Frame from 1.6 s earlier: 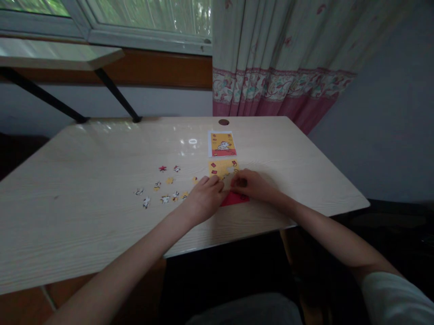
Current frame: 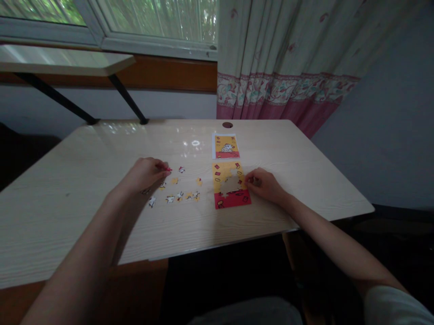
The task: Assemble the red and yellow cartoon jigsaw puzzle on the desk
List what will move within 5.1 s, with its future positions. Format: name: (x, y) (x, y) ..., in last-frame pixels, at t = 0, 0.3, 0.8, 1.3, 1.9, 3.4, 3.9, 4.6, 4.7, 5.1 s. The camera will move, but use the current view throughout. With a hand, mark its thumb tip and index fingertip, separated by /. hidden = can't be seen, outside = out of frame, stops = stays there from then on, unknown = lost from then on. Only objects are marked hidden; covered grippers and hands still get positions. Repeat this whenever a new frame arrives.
red jigsaw piece: (167, 169) (170, 169) (217, 175) (224, 182) (222, 193) (221, 193) (221, 192) (222, 184) stops
left hand: (171, 172)/(167, 173) (170, 170)/(166, 170) (215, 177)/(211, 174) (220, 182)/(219, 179) (211, 197)/(217, 199) (211, 201)/(219, 203) (213, 202)/(220, 205) (215, 191)/(220, 191) (217, 188)/(220, 187) (220, 188)/(221, 191)
right hand: (247, 183)/(246, 182) (247, 183)/(246, 183) (234, 181)/(231, 177) (227, 187)/(226, 183) (227, 197)/(227, 194) (227, 197)/(226, 193) (226, 193)/(225, 193) (229, 183)/(222, 181) (226, 186)/(221, 180) (224, 185)/(224, 182)

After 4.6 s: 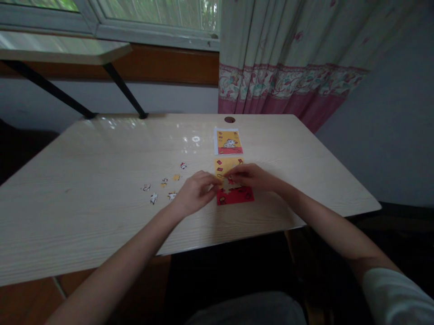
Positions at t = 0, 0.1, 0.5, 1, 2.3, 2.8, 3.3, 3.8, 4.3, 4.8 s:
red jigsaw piece: (224, 181) (224, 181) (224, 182) (226, 187) stops
left hand: (217, 188)/(223, 187) (219, 185)/(223, 183) (223, 185)/(224, 187) (217, 183)/(218, 186) (213, 196)/(222, 196) (212, 194)/(222, 192) (216, 194)/(223, 192) (218, 192)/(220, 192) (216, 193)/(222, 191) (216, 194)/(221, 195)
right hand: (231, 179)/(225, 177) (229, 182)/(224, 176) (227, 181)/(227, 179) (230, 188)/(230, 185) (231, 191)/(232, 192) (242, 195)/(235, 188) (238, 203)/(229, 192) (242, 195)/(234, 190) (249, 187)/(249, 181) (248, 188)/(248, 183)

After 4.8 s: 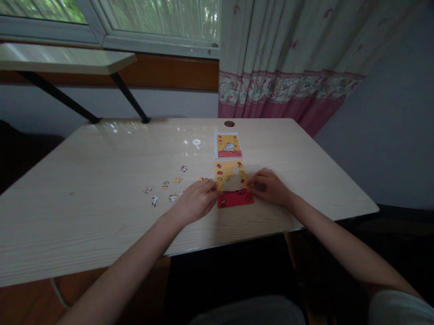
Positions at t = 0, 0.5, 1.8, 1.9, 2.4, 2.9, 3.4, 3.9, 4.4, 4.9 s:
white jigsaw piece with black outlines: (148, 190) (148, 190) (148, 190) (148, 190) (146, 189) (147, 187) (151, 188) (158, 184) (228, 174) (231, 176)
left hand: (216, 196)/(221, 197) (158, 185)/(160, 184) (146, 202)/(148, 202) (147, 201)/(149, 201) (138, 199)/(140, 199) (144, 190)/(145, 187) (147, 191)/(147, 190) (157, 187)/(153, 187) (225, 173)/(224, 167) (228, 177)/(224, 172)
right hand: (248, 191)/(247, 186) (248, 191)/(248, 185) (248, 190)/(247, 186) (248, 190)/(248, 186) (248, 190)/(248, 186) (248, 190)/(247, 186) (248, 190)/(248, 186) (248, 189)/(248, 185) (235, 179)/(235, 174) (233, 180)/(233, 174)

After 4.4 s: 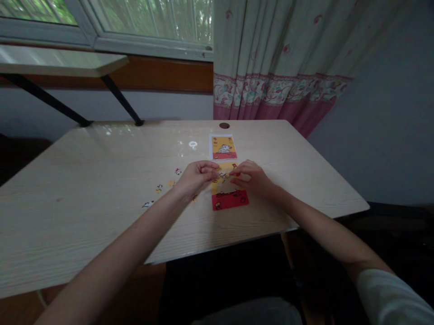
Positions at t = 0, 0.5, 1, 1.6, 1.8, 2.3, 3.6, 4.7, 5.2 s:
white jigsaw piece with black outlines: (222, 176) (225, 178) (225, 179) (225, 180) (224, 183) (221, 188) (195, 171) hidden hidden
left hand: (220, 175)/(219, 169) (223, 179)/(219, 174) (224, 183)/(223, 174) (222, 181)/(223, 177) (222, 184)/(223, 179) (213, 186)/(217, 185) (192, 175)/(195, 172) (171, 202)/(175, 198) (177, 203)/(179, 201)
right hand: (231, 181)/(231, 176) (229, 182)/(228, 176) (230, 180)/(227, 177) (228, 183)/(228, 178) (228, 184)/(228, 183) (226, 189)/(226, 189) (232, 179)/(232, 180) (240, 175)/(240, 176) (240, 175)/(239, 177)

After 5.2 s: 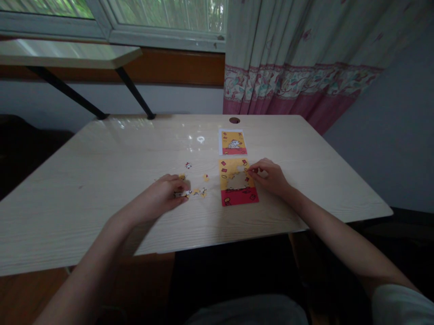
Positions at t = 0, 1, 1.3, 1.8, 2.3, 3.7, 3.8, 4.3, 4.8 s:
white and yellow jigsaw piece: (186, 193) (227, 176) (235, 176) (236, 177) (232, 185) (232, 185) (231, 186) (230, 187) (231, 176)
left hand: (187, 196)/(189, 194) (219, 177)/(223, 179) (230, 178)/(235, 177) (225, 181)/(232, 177) (219, 187)/(224, 188) (220, 193)/(226, 193) (221, 193)/(227, 194) (222, 194)/(226, 197) (229, 180)/(229, 180)
right hand: (250, 172)/(249, 173) (242, 180)/(239, 179) (238, 179)/(238, 180) (240, 180)/(240, 180) (237, 186)/(238, 186) (238, 183)/(236, 182) (236, 186)/(235, 185) (234, 187)/(235, 189) (232, 178)/(235, 177)

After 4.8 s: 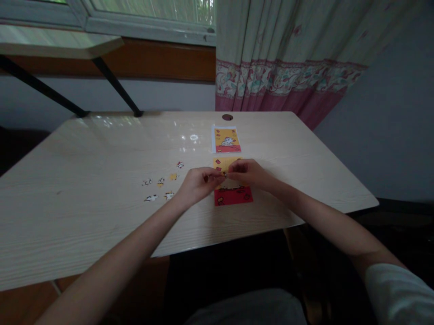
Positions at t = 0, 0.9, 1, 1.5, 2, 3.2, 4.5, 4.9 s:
white and yellow jigsaw piece: (225, 174) (228, 178) (228, 179) (230, 184) (231, 184) (227, 177) (197, 169) (198, 168)
left hand: (223, 178)/(223, 179) (224, 179)/(223, 184) (224, 178)/(223, 183) (218, 185)/(224, 183) (217, 185)/(224, 184) (224, 182)/(224, 178) (198, 173)/(200, 167) (198, 173)/(200, 167)
right hand: (226, 176)/(229, 176) (233, 180)/(234, 181) (235, 181)/(235, 181) (237, 183)/(237, 183) (237, 183)/(237, 183) (232, 180)/(233, 180) (245, 183)/(244, 175) (245, 184)/(247, 178)

